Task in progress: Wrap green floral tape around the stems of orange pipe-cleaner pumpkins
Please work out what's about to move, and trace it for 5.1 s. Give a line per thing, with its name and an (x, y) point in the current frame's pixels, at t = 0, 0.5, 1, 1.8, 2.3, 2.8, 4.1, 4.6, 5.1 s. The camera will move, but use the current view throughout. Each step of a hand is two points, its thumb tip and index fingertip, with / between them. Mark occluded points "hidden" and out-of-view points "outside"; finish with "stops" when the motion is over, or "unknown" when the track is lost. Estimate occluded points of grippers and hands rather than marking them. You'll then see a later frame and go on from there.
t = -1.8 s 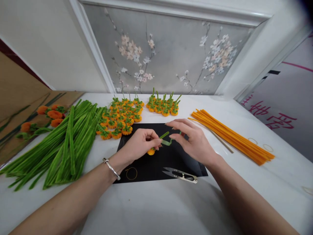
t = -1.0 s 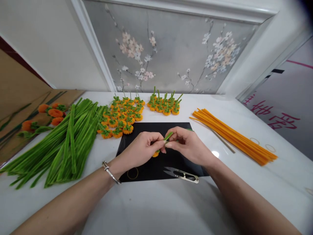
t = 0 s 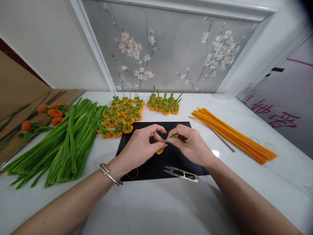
orange pipe-cleaner pumpkin with green stem: (160, 151) (162, 151) (162, 156) (157, 156) (155, 157) (157, 155) (158, 154) (152, 156) (155, 143)
left hand: (166, 143)/(167, 135) (170, 144)/(167, 134) (172, 148)/(170, 140) (169, 146)/(169, 148) (168, 150)/(166, 155) (170, 144)/(168, 152) (169, 145)/(168, 144) (168, 147)/(165, 150) (169, 147)/(168, 141)

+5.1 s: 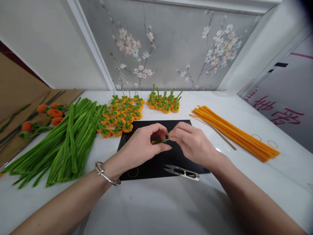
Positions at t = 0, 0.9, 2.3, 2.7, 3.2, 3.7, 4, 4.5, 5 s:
orange pipe-cleaner pumpkin with green stem: (155, 142) (155, 152) (154, 154) (152, 154) (154, 151) (153, 149) (153, 142) (153, 142) (156, 144)
left hand: (169, 145)/(167, 139) (169, 141)/(168, 149) (169, 143)/(167, 150) (169, 141)/(165, 153) (170, 144)/(168, 138) (170, 137)/(166, 135) (172, 131)/(169, 132) (172, 134)/(168, 129) (172, 135)/(169, 134)
right hand: (175, 137)/(171, 142) (176, 138)/(168, 141) (174, 138)/(167, 139) (175, 138)/(168, 143) (174, 138)/(169, 143) (170, 133)/(166, 137) (173, 129)/(170, 134) stops

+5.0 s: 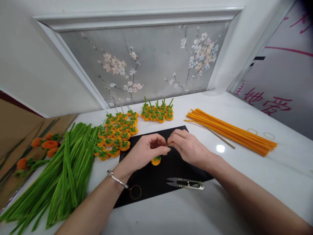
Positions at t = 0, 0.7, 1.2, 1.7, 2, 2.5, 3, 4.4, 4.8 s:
orange pipe-cleaner pumpkin with green stem: (156, 160) (154, 163) (153, 163) (153, 163) (152, 165) (151, 165) hidden (154, 169) (154, 164)
left hand: (170, 148)/(167, 148) (169, 150)/(166, 153) (168, 150)/(166, 153) (168, 149)/(167, 157) (169, 150)/(167, 154) (169, 149)/(166, 157) (168, 151)/(167, 153) (169, 154)/(170, 151) (165, 145)/(162, 146)
right hand: (171, 142)/(170, 147) (173, 144)/(168, 147) (173, 143)/(169, 148) (173, 144)/(169, 150) (172, 145)/(168, 150) (174, 144)/(168, 150) (174, 144)/(170, 150) (171, 146)/(169, 152) (178, 138)/(176, 141)

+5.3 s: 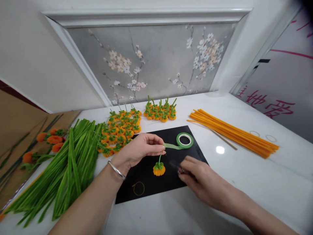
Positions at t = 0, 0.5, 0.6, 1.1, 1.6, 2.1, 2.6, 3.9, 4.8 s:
orange pipe-cleaner pumpkin with green stem: (159, 168) (156, 172) (156, 172) (158, 175) (155, 163) (154, 157) (155, 167) hidden (154, 164)
metal thread snips: (184, 172) (172, 171) (172, 170) (171, 167) (174, 163) (186, 164) stops
left hand: (167, 150)/(164, 147) (166, 151)/(163, 148) (167, 152)/(164, 148) (169, 153)/(166, 152) (166, 145)/(162, 144) (166, 141)/(161, 131) (170, 154)/(170, 140) (165, 149)/(167, 155) (168, 149)/(169, 154)
right hand: (182, 174)/(185, 181) (173, 157)/(165, 168) (172, 157)/(165, 168) (170, 153)/(167, 166) (176, 163)/(175, 168) (184, 154)/(179, 151) (170, 143)/(176, 152) (175, 146)/(174, 151) (175, 145)/(173, 150)

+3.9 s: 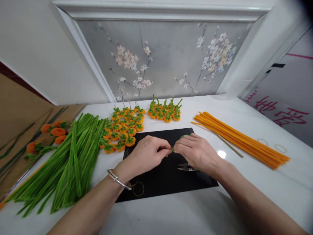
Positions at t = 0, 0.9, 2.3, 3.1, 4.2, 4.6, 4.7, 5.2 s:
left hand: (168, 151)/(170, 157) (171, 151)/(172, 156) (172, 144)/(172, 155) (174, 145)/(173, 156) (177, 148)/(173, 157) (179, 150)/(178, 155) (181, 151)/(178, 157) (177, 147)/(174, 153)
right hand: (179, 148)/(177, 153) (179, 147)/(176, 152) (180, 143)/(178, 149) (180, 144)/(180, 151) (183, 144)/(177, 151) (184, 146)/(180, 154) (184, 145)/(178, 152) (179, 142)/(175, 139)

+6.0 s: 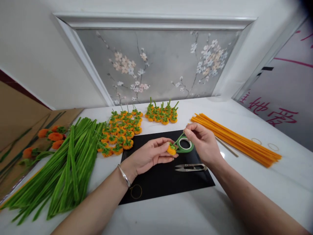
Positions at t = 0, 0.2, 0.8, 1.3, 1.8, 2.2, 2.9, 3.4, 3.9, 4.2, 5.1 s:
orange pipe-cleaner pumpkin with green stem: (172, 149) (172, 150) (140, 141) (133, 142) (135, 137) stops
orange pipe-cleaner pumpkin with green stem: (165, 120) (165, 120) (165, 120) (165, 120) (165, 120) (165, 120) (165, 120) (164, 118) (179, 129) (181, 140) (170, 150)
metal thread snips: (192, 168) (192, 168) (192, 168) (192, 168) (192, 168) (192, 168) (190, 171) (194, 168) (204, 176) stops
left hand: (170, 143)/(174, 143) (172, 148)/(174, 142) (173, 152)/(174, 156) (159, 143)/(158, 145) (156, 135)/(159, 140) (157, 134)/(161, 137) (163, 129)/(163, 128) (167, 119)/(165, 116) (173, 129)/(172, 128) (177, 145)/(174, 137) (179, 155)/(181, 151)
right hand: (185, 131)/(187, 134) (183, 132)/(184, 135) (148, 127)/(148, 129) (133, 132)/(130, 134) (159, 123)/(155, 119) (185, 141)/(180, 137) (190, 168)/(189, 167) (199, 168)/(195, 167) (188, 142)/(187, 125) (181, 146)/(176, 134) (183, 148)/(175, 152)

